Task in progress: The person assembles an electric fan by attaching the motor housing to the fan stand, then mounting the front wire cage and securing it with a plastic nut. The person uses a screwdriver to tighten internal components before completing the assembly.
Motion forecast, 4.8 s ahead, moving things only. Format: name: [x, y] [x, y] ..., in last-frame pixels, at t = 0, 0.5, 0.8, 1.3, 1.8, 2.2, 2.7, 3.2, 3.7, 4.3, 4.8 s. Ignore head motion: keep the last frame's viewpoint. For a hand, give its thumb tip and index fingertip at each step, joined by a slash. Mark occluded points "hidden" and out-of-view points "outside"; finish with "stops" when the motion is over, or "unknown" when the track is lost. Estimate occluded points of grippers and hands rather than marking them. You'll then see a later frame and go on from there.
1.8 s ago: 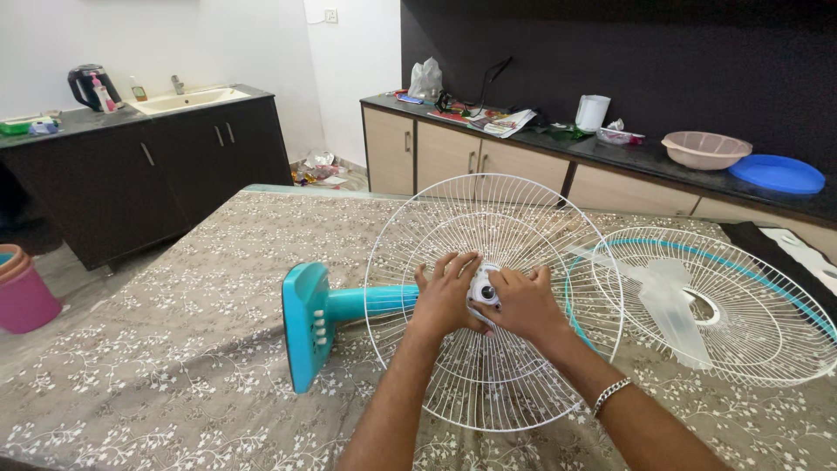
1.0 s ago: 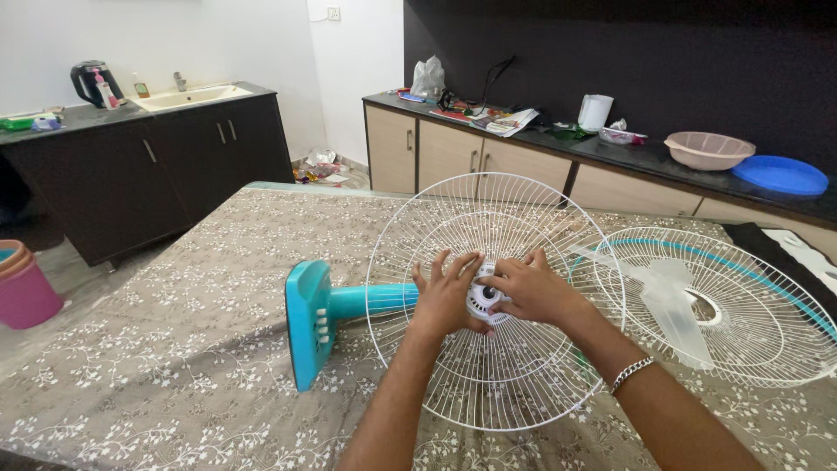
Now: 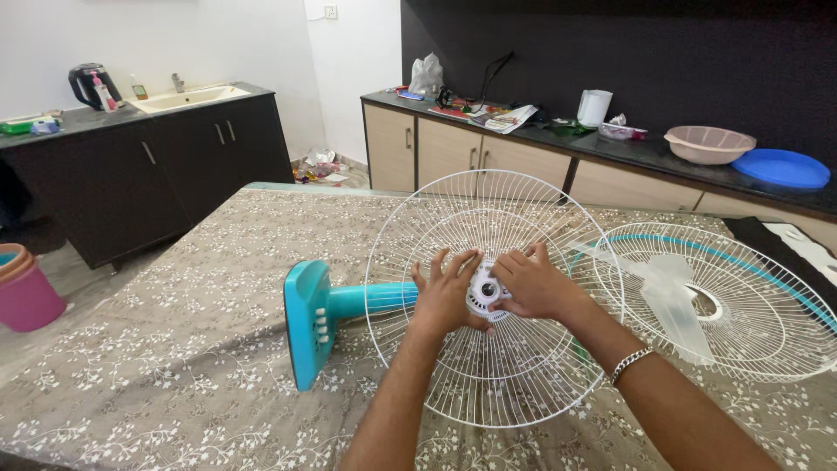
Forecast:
left hand: [487, 342]/[478, 256] [488, 343]/[478, 254] [489, 343]/[476, 255] [489, 341]/[478, 255] [487, 341]/[477, 254] [469, 340]/[475, 260] [441, 283]/[421, 251] [367, 309]/[389, 311] [364, 296]/[389, 296] stops
right hand: [494, 312]/[497, 272] [472, 302]/[500, 286] [505, 310]/[487, 280] [489, 312]/[499, 281] [478, 306]/[488, 279] [487, 310]/[485, 277] [474, 301]/[489, 276] [495, 315]/[482, 279] [488, 309]/[493, 272] [469, 294]/[500, 284] [498, 302]/[485, 271]

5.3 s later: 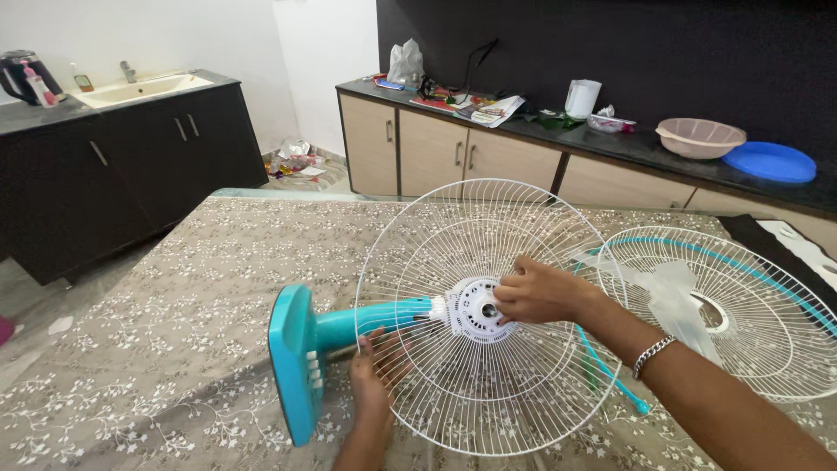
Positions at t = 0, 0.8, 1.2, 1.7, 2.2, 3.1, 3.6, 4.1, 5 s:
white plastic lock nut: [489, 310] [485, 306] [497, 318] [502, 326] [497, 315] [498, 319] stops
left hand: [360, 337]/[383, 330] [358, 335]/[379, 332] [359, 335]/[381, 330] [370, 335]/[382, 330] [361, 343]/[383, 334] [363, 347]/[387, 337] [362, 341]/[375, 336] [393, 351]/[354, 347] [362, 354]/[385, 347]
right hand: [506, 326]/[515, 305] [497, 329]/[483, 292] [497, 344]/[500, 301] [493, 346]/[509, 309] [480, 331]/[508, 311] [480, 330]/[509, 319] [507, 336]/[536, 318] [633, 364]/[629, 351] [642, 378]/[641, 368]

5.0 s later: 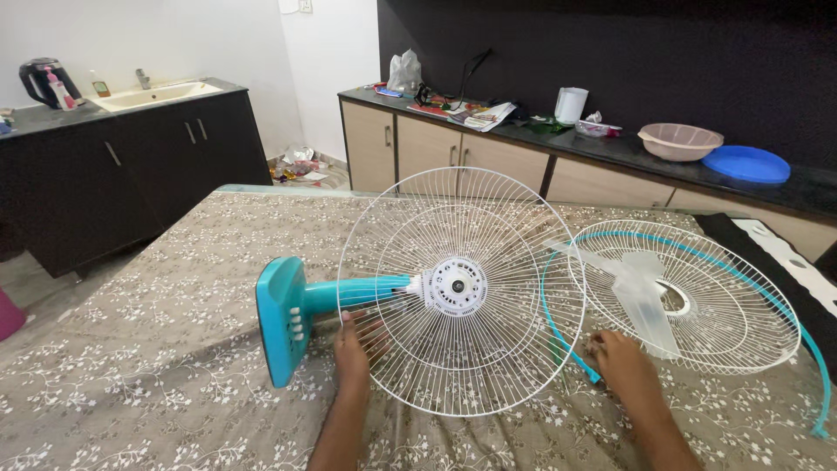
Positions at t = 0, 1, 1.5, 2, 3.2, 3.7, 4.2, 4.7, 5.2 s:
small metal screw: [590, 340] [514, 324] [468, 314] [458, 316] [461, 314] [458, 299] stops
left hand: [343, 313]/[365, 312] [368, 325]/[336, 314] [464, 314]/[471, 305] [454, 318]/[456, 312] [459, 322]/[462, 313] [459, 302]/[458, 288] [458, 308]/[453, 283] stops
right hand: [597, 348]/[598, 340] [610, 330]/[607, 322] [477, 326]/[472, 318] [469, 320]/[464, 313] [471, 321]/[467, 321] [466, 305]/[465, 307] stops

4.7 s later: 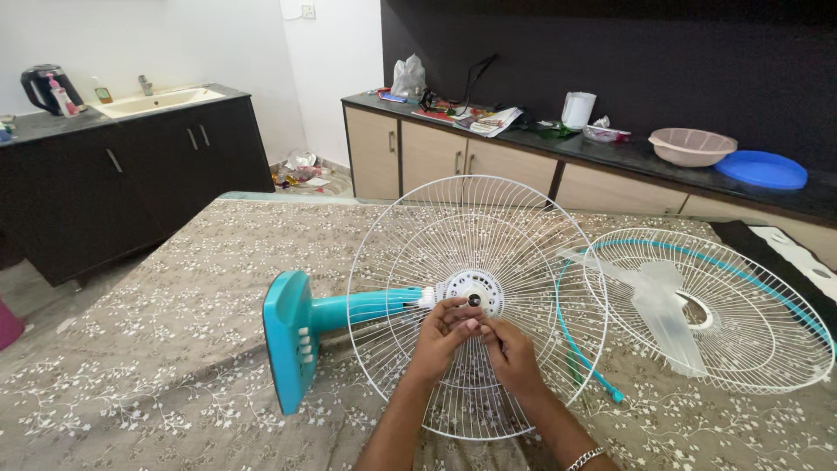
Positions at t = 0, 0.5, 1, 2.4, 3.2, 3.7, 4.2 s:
left hand: [471, 324]/[467, 301] [472, 325]/[465, 300] [475, 326]/[464, 299] [471, 321]/[473, 313] [477, 327]/[475, 322] stops
right hand: [485, 330]/[481, 318] [481, 327]/[481, 325] [484, 330]/[479, 326] [487, 321]/[484, 316] [487, 319]/[497, 304] stops

